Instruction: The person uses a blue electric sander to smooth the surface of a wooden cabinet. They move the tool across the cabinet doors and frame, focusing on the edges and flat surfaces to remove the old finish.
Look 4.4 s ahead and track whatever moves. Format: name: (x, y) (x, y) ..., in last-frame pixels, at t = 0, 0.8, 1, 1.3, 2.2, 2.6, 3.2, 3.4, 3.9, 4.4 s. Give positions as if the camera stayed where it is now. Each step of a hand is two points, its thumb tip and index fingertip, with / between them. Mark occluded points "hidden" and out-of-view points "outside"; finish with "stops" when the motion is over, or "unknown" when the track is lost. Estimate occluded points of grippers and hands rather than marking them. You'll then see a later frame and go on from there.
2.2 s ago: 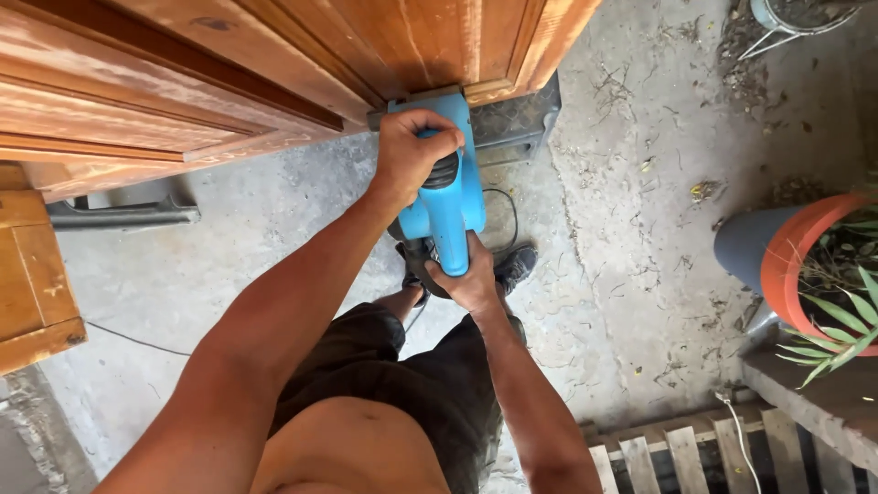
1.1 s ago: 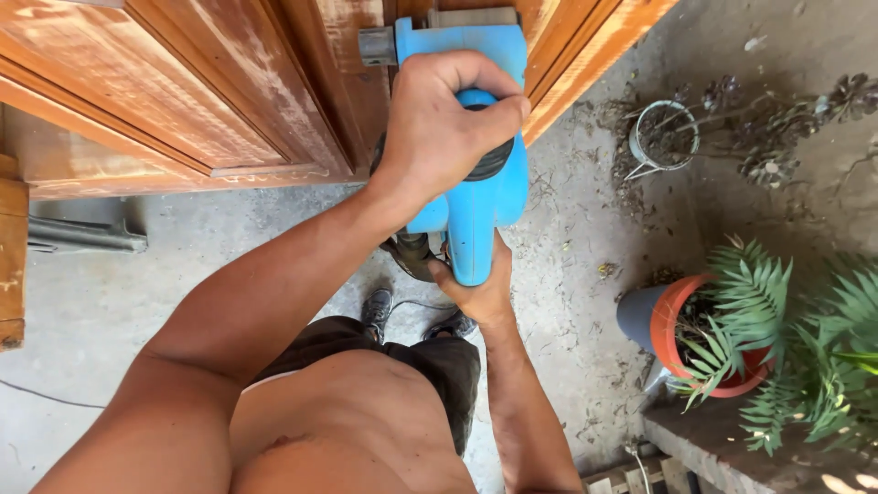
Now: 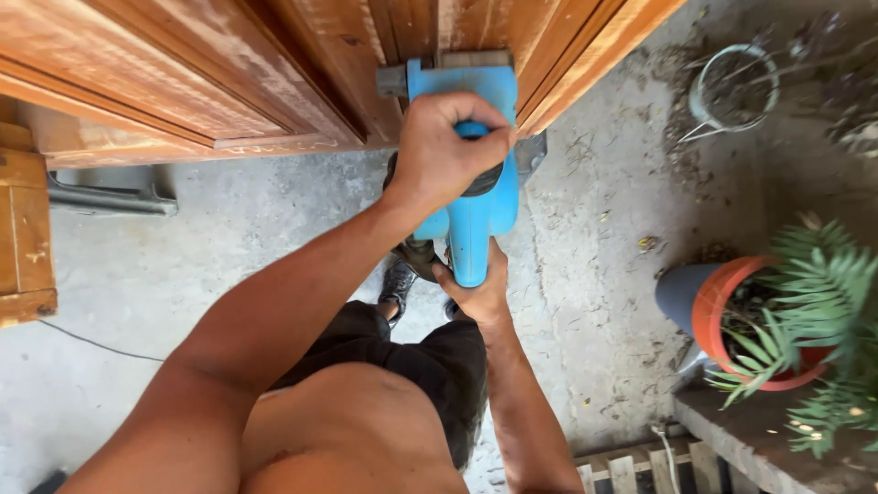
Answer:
blue electric sander: (464, 172) (462, 199) (459, 204) (420, 218) (384, 196) (367, 189) (319, 179) (313, 176) (345, 179) (373, 192)
left hand: (507, 135)/(514, 133) (489, 161)/(490, 157) (486, 165)/(487, 161) (443, 177)/(445, 172) (401, 154)/(403, 150) (382, 144)/(390, 140) (322, 106)/(323, 114) (314, 100)/(316, 104) (358, 114)/(356, 117) (394, 151)/(396, 140)
right hand: (438, 266)/(458, 250) (446, 261)/(461, 249) (444, 271)/(460, 259) (410, 290)/(428, 276) (373, 274)/(394, 261) (355, 280)/(380, 262) (323, 287)/(349, 280) (321, 289)/(345, 280) (344, 288)/(371, 272) (360, 278)/(385, 261)

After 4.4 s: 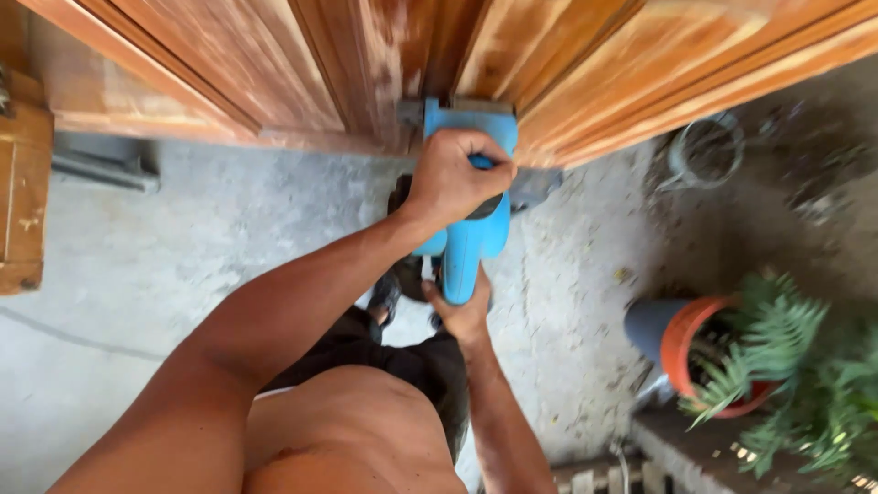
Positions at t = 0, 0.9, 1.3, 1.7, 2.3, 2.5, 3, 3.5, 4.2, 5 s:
blue electric sander: (465, 202) (441, 211) (447, 215) (455, 274) (571, 334) (584, 312) (560, 188) (531, 138) (543, 98) (599, 145)
left hand: (514, 170)/(515, 160) (470, 185)/(471, 182) (470, 180)/(470, 186) (475, 236)/(472, 232) (652, 377)/(678, 324) (702, 384)/(765, 352) (717, 245)/(805, 159) (731, 148)/(749, 40) (840, 36)/outside (832, 113)/outside
right hand: (424, 279)/(447, 265) (418, 268)/(433, 253) (423, 268)/(438, 258) (440, 338)/(452, 317) (514, 408)/(528, 395) (499, 410)/(516, 380) (467, 349)/(494, 313) (462, 348)/(524, 256) (468, 337)/(536, 253) (529, 341)/(587, 258)

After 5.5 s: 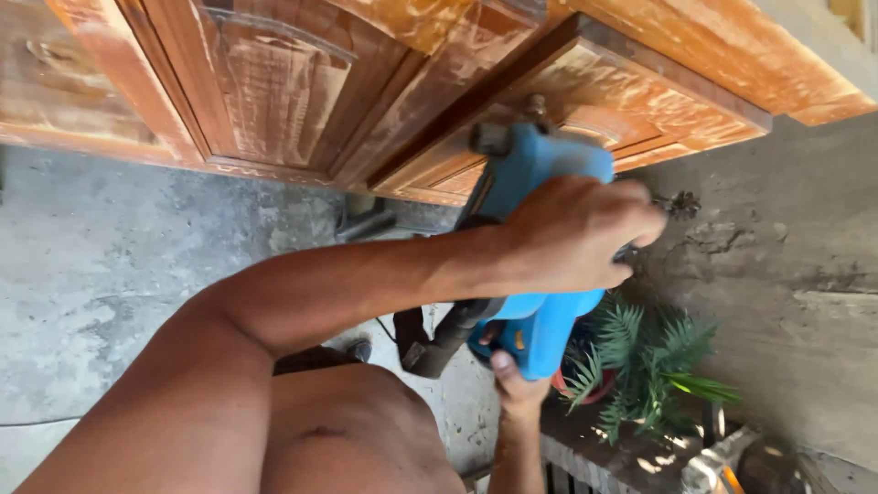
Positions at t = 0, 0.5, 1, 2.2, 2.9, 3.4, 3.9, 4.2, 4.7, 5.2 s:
blue electric sander: (539, 251) (505, 227) (575, 241) (618, 228) (636, 229) (656, 245) (673, 239) (670, 241) (670, 250) (655, 237)
left hand: (615, 267)/(622, 249) (569, 248)/(583, 225) (648, 269)/(662, 254) (699, 245)/(717, 236) (713, 254)/(741, 238) (727, 248)/(745, 244) (745, 249)/(762, 245) (741, 259)/(763, 248) (740, 264)/(760, 249) (724, 260)/(741, 246)
right hand: (500, 355)/(520, 309) (455, 314)/(469, 282) (507, 330)/(518, 301) (554, 316)/(577, 274) (572, 312)/(586, 283) (605, 317)/(609, 286) (615, 313)/(612, 289) (610, 310)/(614, 290) (612, 314)/(616, 297) (592, 305)/(601, 286)

